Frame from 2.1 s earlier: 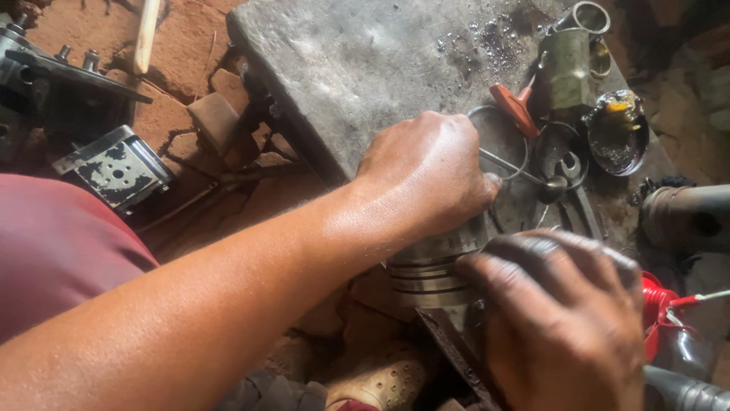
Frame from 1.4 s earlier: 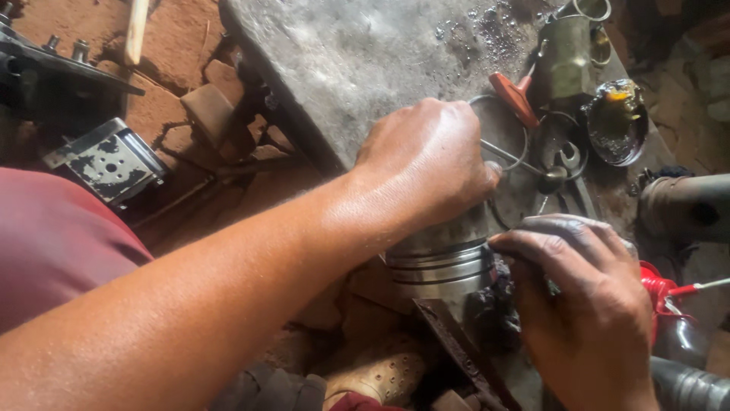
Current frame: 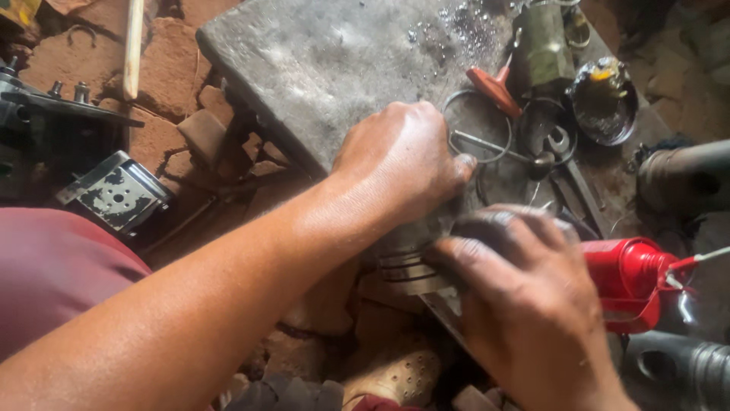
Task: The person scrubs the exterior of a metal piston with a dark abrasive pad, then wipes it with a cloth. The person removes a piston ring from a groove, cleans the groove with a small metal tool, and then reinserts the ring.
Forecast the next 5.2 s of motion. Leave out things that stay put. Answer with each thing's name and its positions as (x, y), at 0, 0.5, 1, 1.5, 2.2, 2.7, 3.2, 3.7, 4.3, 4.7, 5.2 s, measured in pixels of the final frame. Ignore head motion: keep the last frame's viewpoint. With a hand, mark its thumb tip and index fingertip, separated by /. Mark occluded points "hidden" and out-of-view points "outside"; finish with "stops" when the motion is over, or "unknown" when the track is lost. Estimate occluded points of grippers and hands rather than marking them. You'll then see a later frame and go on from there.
grooved metal piston: (416, 245) (427, 241) (431, 229) (421, 235) (421, 237) (422, 238) stops
dark folded abrasive pad: (439, 258) (491, 233) (508, 234) (503, 241) (502, 252) (490, 248) (492, 252) (490, 254) (487, 252) (496, 250) (501, 250)
left hand: (470, 162)/(426, 155) (468, 159)/(428, 162) (486, 145)/(432, 154) (471, 157)/(441, 157) (475, 157)/(438, 165) (477, 159)/(444, 148) (470, 163)/(438, 164) (484, 160)/(448, 150) (475, 159)/(448, 156) (482, 158)/(453, 156) (484, 160)/(451, 157)
right hand: (472, 280)/(448, 246) (496, 238)/(483, 214) (501, 238)/(496, 217) (497, 254)/(494, 223) (496, 261)/(490, 233) (481, 253)/(474, 224) (492, 259)/(482, 230) (494, 264)/(477, 230) (496, 262)/(472, 224) (498, 260)/(480, 223) (498, 260)/(489, 232)

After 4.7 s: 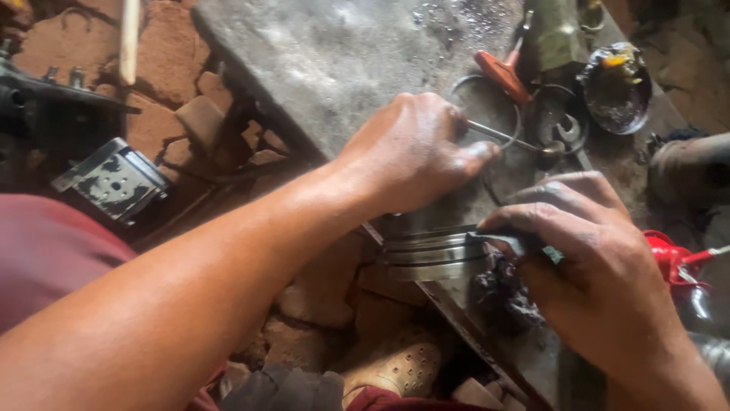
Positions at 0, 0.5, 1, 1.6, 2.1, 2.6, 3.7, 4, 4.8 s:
grooved metal piston: (431, 231) (433, 229) (434, 230) (431, 228) (419, 232) (416, 221) (423, 227) (414, 228) (416, 226)
dark folded abrasive pad: (504, 241) (509, 241) (515, 239) (507, 241) (504, 246) (499, 232) (497, 239) (453, 252) (469, 265)
left hand: (490, 147)/(460, 146) (492, 148)/(458, 146) (490, 148)/(453, 151) (486, 142)/(458, 156) (475, 145)/(428, 153) (479, 139)/(446, 158) (488, 139)/(448, 160) (490, 136)/(453, 148) (487, 135)/(458, 141)
right hand: (506, 251)/(487, 213) (505, 251)/(497, 222) (503, 243)/(499, 216) (500, 253)/(497, 219) (522, 266)/(502, 221) (501, 239)/(493, 207) (510, 250)/(493, 213) (487, 269)/(459, 229) (489, 286)/(483, 243)

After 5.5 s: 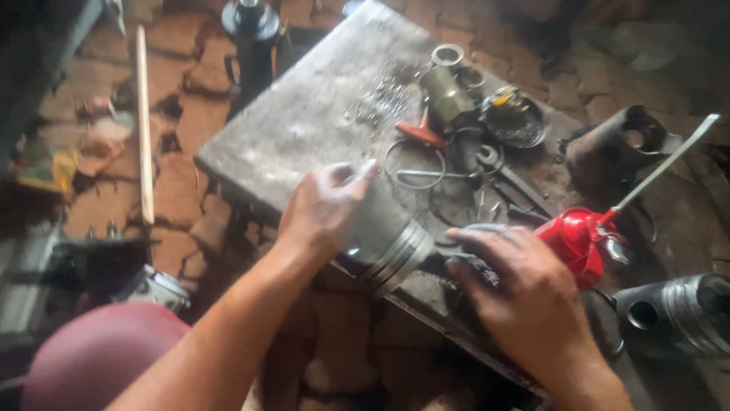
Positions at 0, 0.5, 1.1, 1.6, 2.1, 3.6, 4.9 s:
grooved metal piston: (382, 242) (342, 205) (365, 255) (366, 252) (374, 300) (403, 330) (370, 264)
dark folded abrasive pad: (439, 260) (422, 232) (422, 232) (422, 232) (422, 232) hidden hidden
gray-purple wiping cloth: (470, 280) (470, 280) (410, 213) (385, 287) (415, 316) (408, 240) (396, 293)
left hand: (372, 168)/(363, 190) (312, 132)/(309, 172) (337, 175)/(332, 188) (357, 196)/(349, 210) (364, 213)/(368, 239) (362, 226)/(374, 285) (352, 200)/(359, 255)
right hand: (453, 266)/(455, 233) (470, 285)/(483, 260) (419, 210)/(413, 174) (341, 333)/(428, 190) (416, 293)/(371, 280) (410, 256)/(412, 196) (409, 300)/(451, 202)

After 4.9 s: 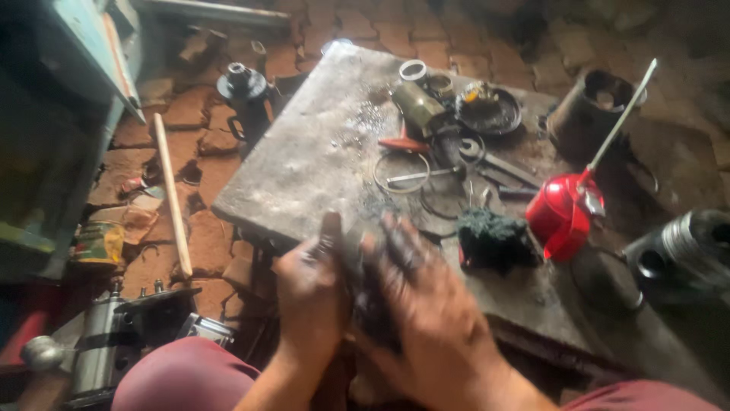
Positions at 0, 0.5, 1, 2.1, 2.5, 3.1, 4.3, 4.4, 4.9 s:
grooved metal piston: (359, 274) (392, 288) (374, 267) (384, 275) (356, 253) (379, 256) (383, 272) stops
gray-purple wiping cloth: (379, 291) (447, 250) (407, 280) (435, 237) (386, 273) (428, 266) (453, 239) (453, 244) (442, 226)
left hand: (331, 223)/(351, 269) (318, 231)/(348, 266) (314, 220)/(342, 250) (345, 226)/(349, 260) (317, 216)/(332, 240) (336, 221)/(348, 248) (347, 217)/(327, 268) (337, 214)/(328, 262) (356, 217)/(368, 249)
right hand: (384, 292)/(412, 206) (445, 235)/(414, 242) (372, 332)/(424, 230) (440, 231)/(427, 222) (373, 319)/(393, 264) (401, 305)/(435, 237) (460, 216)/(438, 214) (466, 219)/(427, 222) (456, 251)/(453, 235)

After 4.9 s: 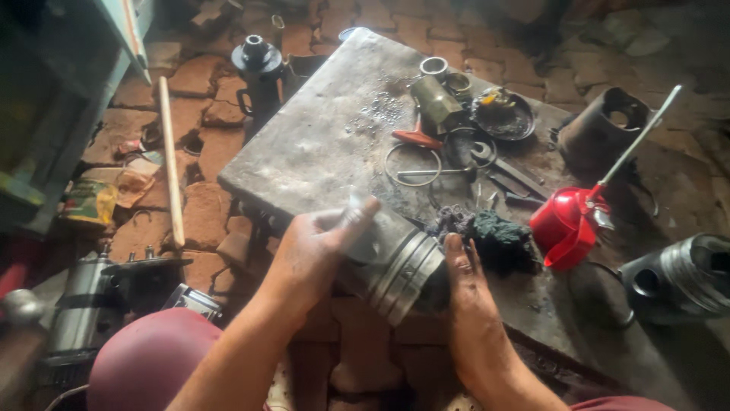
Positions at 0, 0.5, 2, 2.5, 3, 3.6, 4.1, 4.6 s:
grooved metal piston: (390, 260) (379, 243) (386, 273) (380, 260) (379, 261) (345, 236) (353, 234) (354, 228)
gray-purple wiping cloth: (449, 226) (410, 253) (427, 242) (385, 348) (463, 248) (415, 306) (523, 241) (508, 242)
left hand: (370, 207)/(377, 241) (375, 215)/(377, 220) (379, 233)/(369, 245) (366, 222)/(361, 230) (362, 222)/(358, 236) (324, 201)/(325, 210) (335, 201)/(336, 222) (338, 199)/(343, 211)
right hand: (462, 252)/(458, 237) (401, 273)/(417, 206) (425, 250)/(424, 238) (384, 366)/(402, 352) (456, 254)/(464, 224) (419, 320)/(414, 286) (511, 243)/(532, 208) (435, 219)/(438, 209)

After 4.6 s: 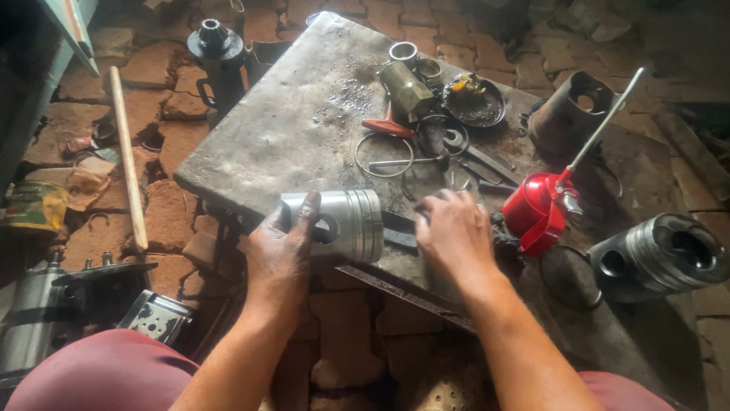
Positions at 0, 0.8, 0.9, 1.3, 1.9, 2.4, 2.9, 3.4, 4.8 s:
thin curved piston ring piece: hidden hidden hidden hidden (417, 221) (445, 236) (469, 249) (489, 260) hidden
left hand: (315, 197)/(320, 208) (329, 206)/(329, 211) (329, 207)/(329, 210) (330, 208)/(328, 211) (331, 211)/(344, 216) (327, 210)/(340, 220) (330, 210)/(341, 221) (326, 209)/(335, 219) (328, 212)/(332, 228)
right hand: (416, 215)/(419, 204) (430, 250)/(428, 230) (429, 252)/(428, 233) (428, 221)/(428, 220) (430, 232)/(426, 218) (494, 232)/(499, 208) (520, 262)/(529, 258) (469, 251)/(492, 255) (476, 263)/(498, 256)

